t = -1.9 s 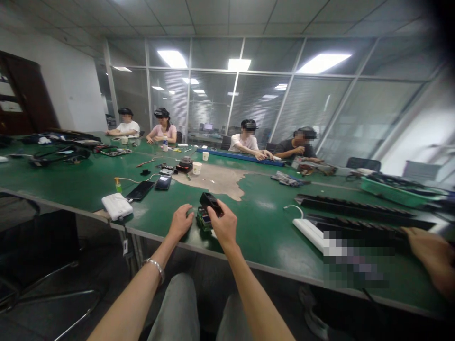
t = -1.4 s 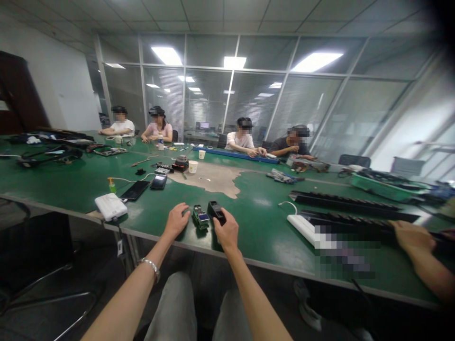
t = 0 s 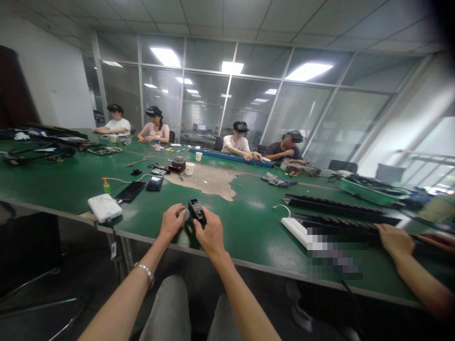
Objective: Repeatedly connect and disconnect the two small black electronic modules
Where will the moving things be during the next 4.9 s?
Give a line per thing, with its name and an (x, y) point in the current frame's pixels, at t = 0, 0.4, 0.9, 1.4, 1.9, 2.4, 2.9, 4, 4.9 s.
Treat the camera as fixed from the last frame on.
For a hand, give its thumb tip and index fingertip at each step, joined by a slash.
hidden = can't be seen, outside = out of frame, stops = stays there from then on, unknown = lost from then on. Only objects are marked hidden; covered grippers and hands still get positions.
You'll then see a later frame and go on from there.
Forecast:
black plastic module cover: (197, 211) (195, 216) (195, 216) (213, 211) (210, 214) (212, 213) (195, 209) (195, 216) (211, 214)
right hand: (198, 220)/(202, 207) (196, 226)/(199, 212) (197, 223)/(198, 212) (215, 216)/(218, 208) (213, 221)/(218, 208) (215, 220)/(217, 211) (198, 214)/(199, 206) (197, 223)/(199, 213) (213, 219)/(217, 210)

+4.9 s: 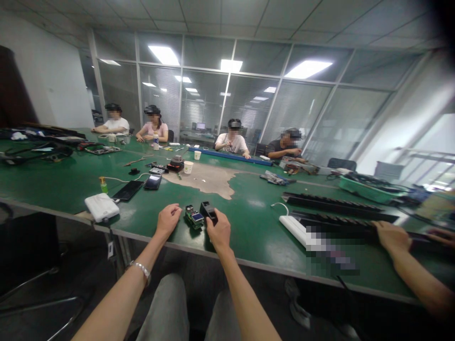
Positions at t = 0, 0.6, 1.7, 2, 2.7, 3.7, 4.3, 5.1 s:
black plastic module cover: (208, 212) (209, 211) (191, 214) (191, 212) (205, 211) (201, 203) (190, 211) (192, 213)
right hand: (211, 217)/(214, 208) (213, 218)/(215, 209) (194, 222)/(195, 211) (195, 217)/(196, 208) (210, 215)/(210, 208) (205, 210)/(207, 201) (193, 217)/(195, 207) (195, 217)/(196, 207)

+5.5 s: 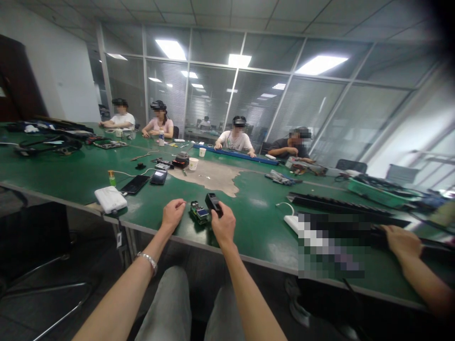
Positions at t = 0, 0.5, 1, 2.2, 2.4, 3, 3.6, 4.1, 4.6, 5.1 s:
black plastic module cover: (213, 204) (212, 208) (212, 208) (197, 210) (197, 211) (199, 211) (200, 212) (201, 214) (204, 205) (216, 211)
right hand: (216, 209)/(219, 202) (214, 216)/(221, 204) (215, 215)/(218, 206) (196, 216)/(209, 201) (196, 217)/(210, 201) (199, 218)/(209, 204) (200, 217)/(208, 208) (199, 219)/(208, 209) (202, 211)/(211, 202) (215, 216)/(225, 208)

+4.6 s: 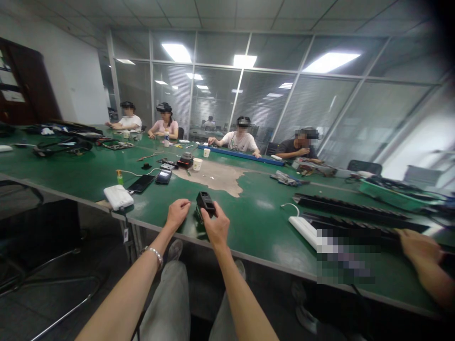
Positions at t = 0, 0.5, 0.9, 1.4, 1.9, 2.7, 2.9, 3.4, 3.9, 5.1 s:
black plastic module cover: (206, 204) (218, 210) (217, 210) (208, 201) (200, 210) (204, 203) (217, 203) (219, 210) (220, 210) (202, 212)
right hand: (205, 209)/(214, 201) (217, 214)/(227, 207) (217, 217)/(224, 207) (206, 206)/(212, 198) (198, 218)/(204, 207) (203, 209)/(210, 201) (216, 207)/(224, 201) (218, 216)/(226, 207) (221, 216)/(229, 208) (199, 219)/(208, 207)

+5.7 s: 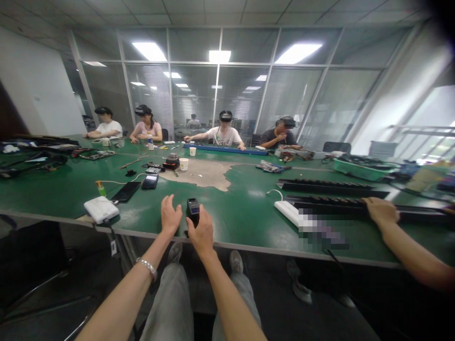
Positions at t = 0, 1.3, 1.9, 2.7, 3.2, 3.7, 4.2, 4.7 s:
black plastic module cover: (193, 210) (206, 209) (190, 205) (194, 201) (203, 210) (205, 209) (194, 200) (186, 205)
left hand: (178, 206)/(174, 196) (180, 209)/(181, 210) (178, 205)/(175, 199) (171, 203)/(174, 200) (174, 204)/(178, 205) (172, 203)/(174, 205) (165, 203)/(168, 203) (163, 203)/(167, 202)
right hand: (190, 220)/(200, 205) (206, 217)/(214, 205) (190, 211)/(193, 202) (193, 209)/(201, 199) (202, 217)/(208, 204) (205, 216)/(212, 204) (193, 204)/(200, 195) (185, 207)/(189, 201)

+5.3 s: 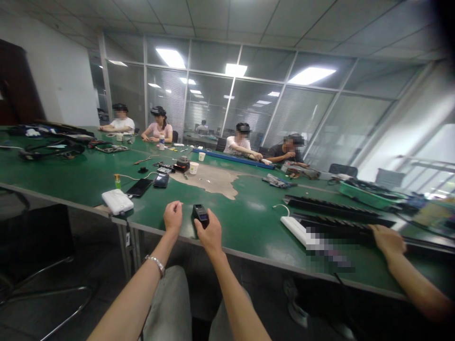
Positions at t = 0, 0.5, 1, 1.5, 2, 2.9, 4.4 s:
black plastic module cover: (200, 216) (202, 218) (204, 218) (211, 203) (219, 216) (202, 211) (216, 215)
left hand: (179, 204)/(182, 204) (177, 204)/(180, 205) (182, 207)/(185, 208) (185, 209)/(187, 211) stops
right hand: (199, 220)/(208, 209) (202, 224)/(210, 213) (203, 223)/(210, 213) (214, 208)/(220, 202) (220, 219)/(227, 211) (203, 216)/(205, 207) (215, 222)/(224, 210)

